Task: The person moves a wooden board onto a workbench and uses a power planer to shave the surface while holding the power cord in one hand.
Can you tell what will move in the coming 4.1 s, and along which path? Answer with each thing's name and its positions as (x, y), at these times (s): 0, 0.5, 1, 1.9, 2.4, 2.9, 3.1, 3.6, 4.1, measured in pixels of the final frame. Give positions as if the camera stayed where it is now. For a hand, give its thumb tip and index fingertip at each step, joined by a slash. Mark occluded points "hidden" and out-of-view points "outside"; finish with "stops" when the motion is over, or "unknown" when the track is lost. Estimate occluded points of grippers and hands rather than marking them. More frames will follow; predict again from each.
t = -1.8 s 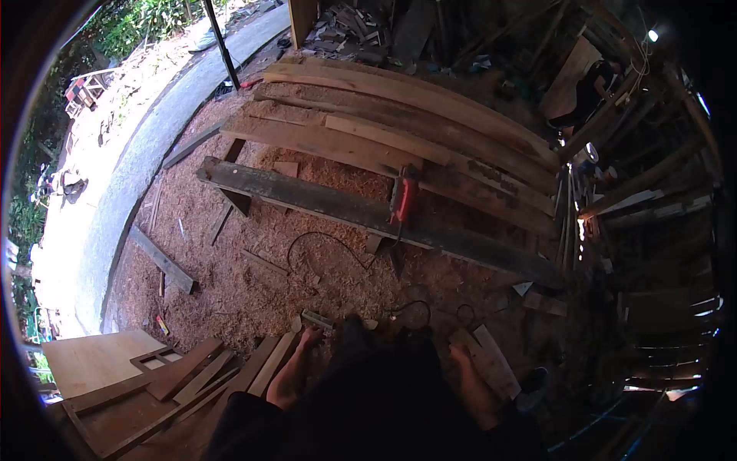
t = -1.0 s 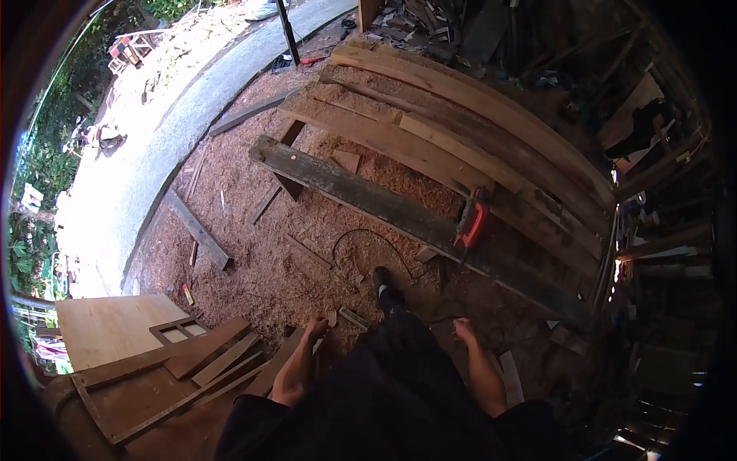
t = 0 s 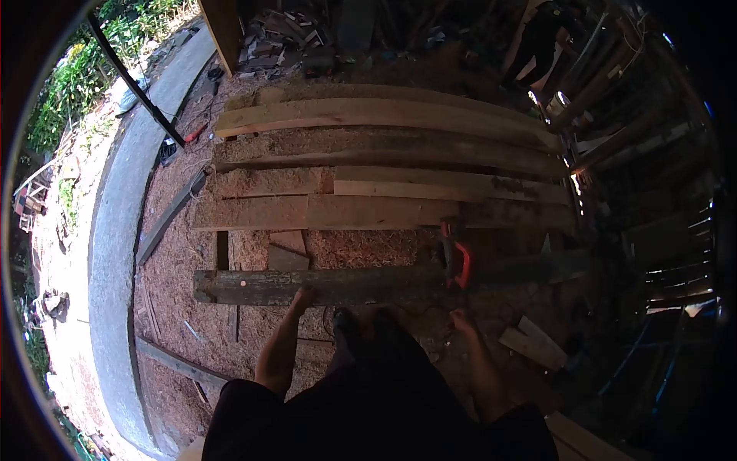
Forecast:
short light wooden board: (405, 184) (405, 184) (410, 185) (397, 187) (333, 253) (309, 285) stops
left hand: (319, 289)/(321, 291) (326, 203)/(324, 207) (339, 168)/(338, 180) (311, 179)/(315, 186) (250, 250)/(253, 255) (246, 279)/(241, 282) (246, 282)/(239, 282) (275, 294)/(254, 284) (365, 306)/(350, 295)
right hand: (449, 312)/(450, 312) (485, 243)/(483, 246) (481, 190)/(483, 196) (477, 174)/(477, 183) (419, 227)/(432, 215) (384, 266)/(398, 261) (381, 272)/(392, 270) (384, 284)/(392, 264) (384, 285)/(372, 261)

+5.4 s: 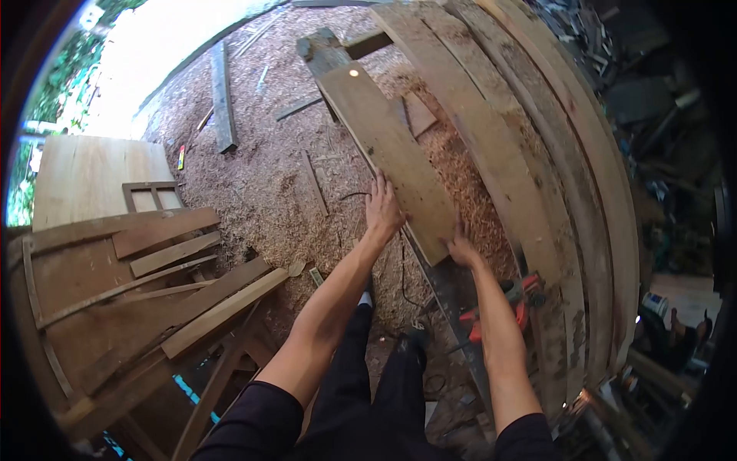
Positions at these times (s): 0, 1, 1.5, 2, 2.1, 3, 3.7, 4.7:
short light wooden board: (391, 152) (392, 154) (368, 116) (367, 110) (370, 113) (371, 119) stops
red electric planer: (502, 311) (502, 311) (502, 311) (502, 311) (502, 311) (502, 311) (510, 315) (527, 385)
black power cord: (404, 282) (404, 282) (404, 282) (404, 282) (404, 282) (404, 282) (434, 336) (370, 306)
left hand: (408, 215)/(385, 174) (437, 259)/(424, 216) (406, 209)/(394, 170) (402, 197)/(393, 170) (409, 202)/(400, 185) (411, 298)/(405, 299) (448, 363)/(453, 350) (353, 305)/(352, 301)
right hand: (440, 237)/(459, 208) (461, 238)/(438, 218) (436, 199)/(411, 175) (425, 191)/(413, 170) (422, 205)/(422, 192) (492, 375)/(486, 378) (515, 316)/(514, 316) (540, 401)/(536, 397)

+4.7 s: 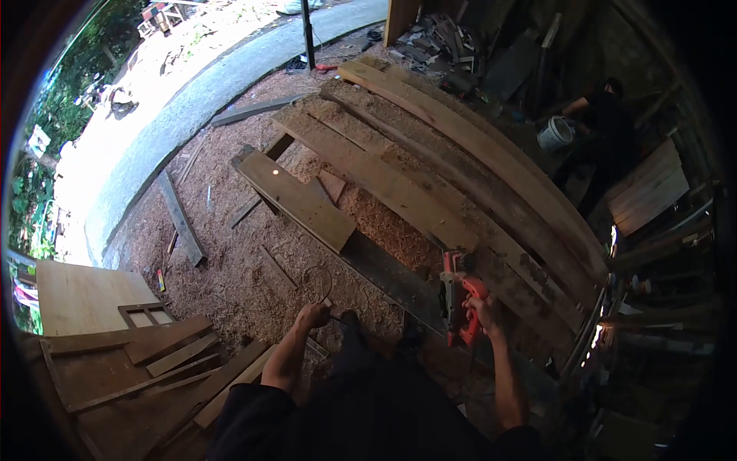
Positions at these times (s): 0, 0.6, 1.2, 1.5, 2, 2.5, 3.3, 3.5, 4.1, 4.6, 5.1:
red electric planer: (459, 298) (451, 309) (438, 320) (424, 317) (383, 301) (377, 288) (392, 269) (391, 268) (389, 268) (397, 270) (399, 271)
black power cord: (346, 324) (348, 327) (385, 375) (366, 348) (351, 344) (350, 333) (367, 328) (368, 323) (364, 325) (373, 322) (372, 322)
left hand: (327, 317)/(326, 316) (288, 324)/(293, 329) (310, 368)/(310, 376) (309, 345)/(311, 355) (286, 346)/(286, 359) (280, 345)/(286, 356) (305, 350)/(304, 360) (306, 346)/(305, 357) (310, 346)/(313, 359) stops
right hand: (472, 300)/(469, 299) (457, 308)/(455, 313) (437, 317)/(441, 322) (421, 313)/(426, 318) (379, 292)/(382, 295) (374, 280)/(378, 285) (390, 262)/(395, 267) (391, 262)/(397, 267) (389, 263)/(395, 269) (397, 264)/(402, 271) (398, 267)/(403, 271)

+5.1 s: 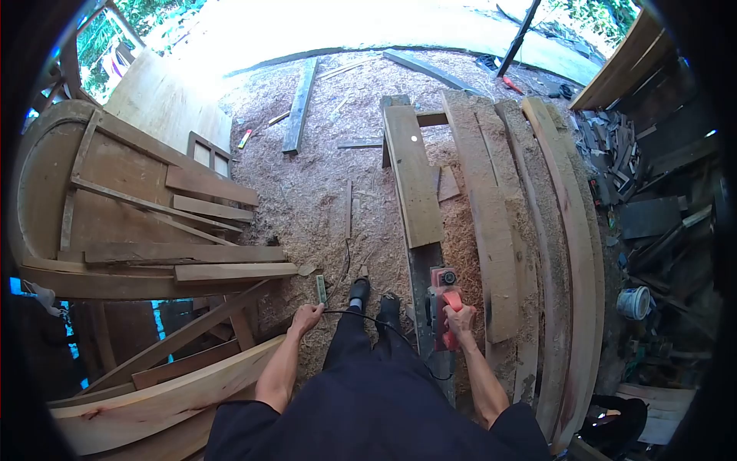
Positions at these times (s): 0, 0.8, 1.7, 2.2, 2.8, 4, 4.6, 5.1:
red electric planer: (444, 308) (443, 309) (440, 295) (431, 282) (424, 263) (417, 229) (414, 209) (407, 186)
black power cord: (386, 324) (389, 325) (389, 317) (385, 305) (379, 302) (374, 279) (370, 258) (366, 236)
left hand: (324, 305)/(319, 314) (332, 310)/(321, 321) (322, 300)/(316, 311) (321, 289)/(315, 301) (313, 295)/(309, 308) (310, 275)/(304, 289) (307, 250)/(300, 265) (303, 227)/(297, 242)
right hand: (447, 306)/(447, 311) (447, 307)/(447, 313) (445, 294)/(445, 302) (435, 279)/(437, 285) (426, 261)/(429, 267) (420, 225)/(423, 231) (416, 206)/(419, 211) (409, 180)/(414, 187)

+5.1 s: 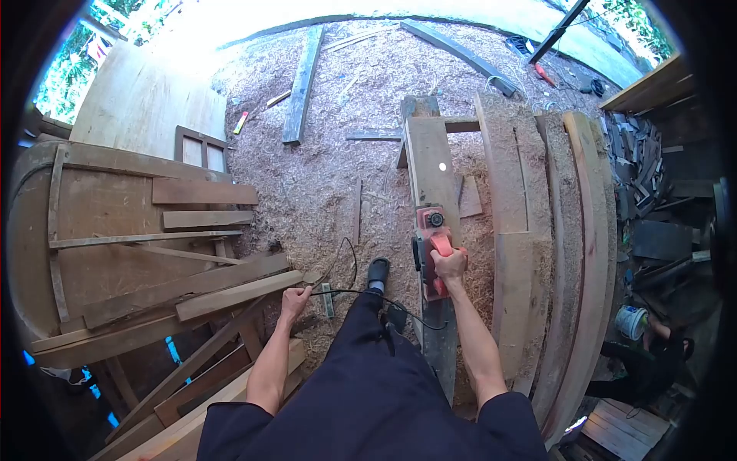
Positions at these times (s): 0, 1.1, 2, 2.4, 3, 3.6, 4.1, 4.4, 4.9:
red electric planer: (433, 252) (424, 186) (417, 137) (414, 116) (422, 169) (439, 297) (452, 338) (450, 328) (454, 315)
black power cord: (380, 296) (372, 237) (370, 202) (364, 191) (369, 236) (378, 308) (396, 347) (402, 349) (404, 343)
left hand: (310, 287)/(304, 301) (297, 233)/(290, 248) (296, 211)/(290, 228) (291, 213)/(286, 231) (296, 240)/(290, 257) (307, 303)/(302, 314) (333, 326)/(326, 336) (338, 334)/(333, 345) (338, 335)/(332, 346)
right hand: (436, 247)/(440, 252) (427, 181)/(430, 188) (418, 128)/(422, 136) (412, 109)/(415, 117) (424, 164)/(427, 174) (445, 295)/(444, 302) (457, 339)/(457, 344) (455, 331)/(455, 335) (455, 318)/(457, 318)

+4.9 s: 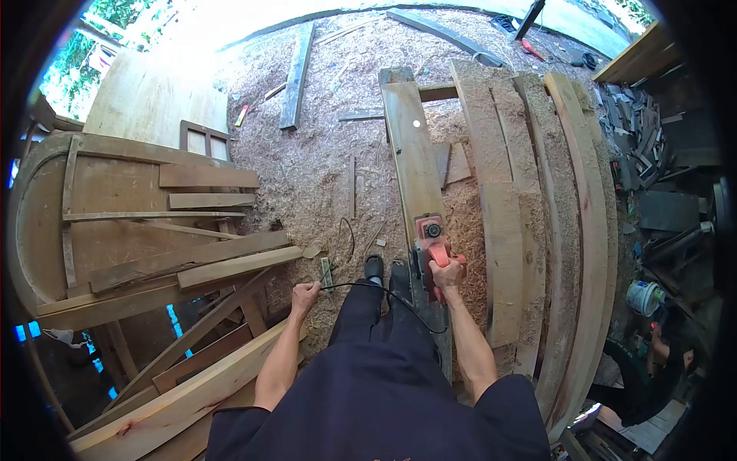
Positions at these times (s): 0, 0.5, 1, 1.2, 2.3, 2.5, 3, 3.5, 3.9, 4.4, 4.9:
red electric planer: (433, 257) (438, 247) (434, 219) (432, 209) (417, 145) (413, 132) (409, 107) (406, 87) (403, 74) (409, 58) (430, 138)
black power cord: (386, 290) (391, 285) (382, 266) (373, 253) (367, 172) (371, 155) (371, 140) (367, 121) (364, 110) (362, 104) (356, 175)
left hand: (319, 281)/(314, 294) (322, 277)/(315, 291) (308, 260)/(302, 275) (291, 239)/(289, 253) (309, 153)/(300, 170) (324, 139)/(311, 155) (328, 124)/(321, 137) (325, 112)/(315, 127) (319, 106)/(310, 120) (302, 117)/(292, 133) (298, 162)/(287, 180)
right hand: (434, 258)/(438, 261) (440, 248)/(443, 250) (436, 222)/(440, 225) (433, 208)/(437, 211) (420, 141)/(423, 150) (417, 130)/(421, 138) (412, 103)/(417, 109) (409, 82)/(413, 89) (405, 67)/(409, 76) (413, 52)/(415, 59) (434, 130)/(436, 138)

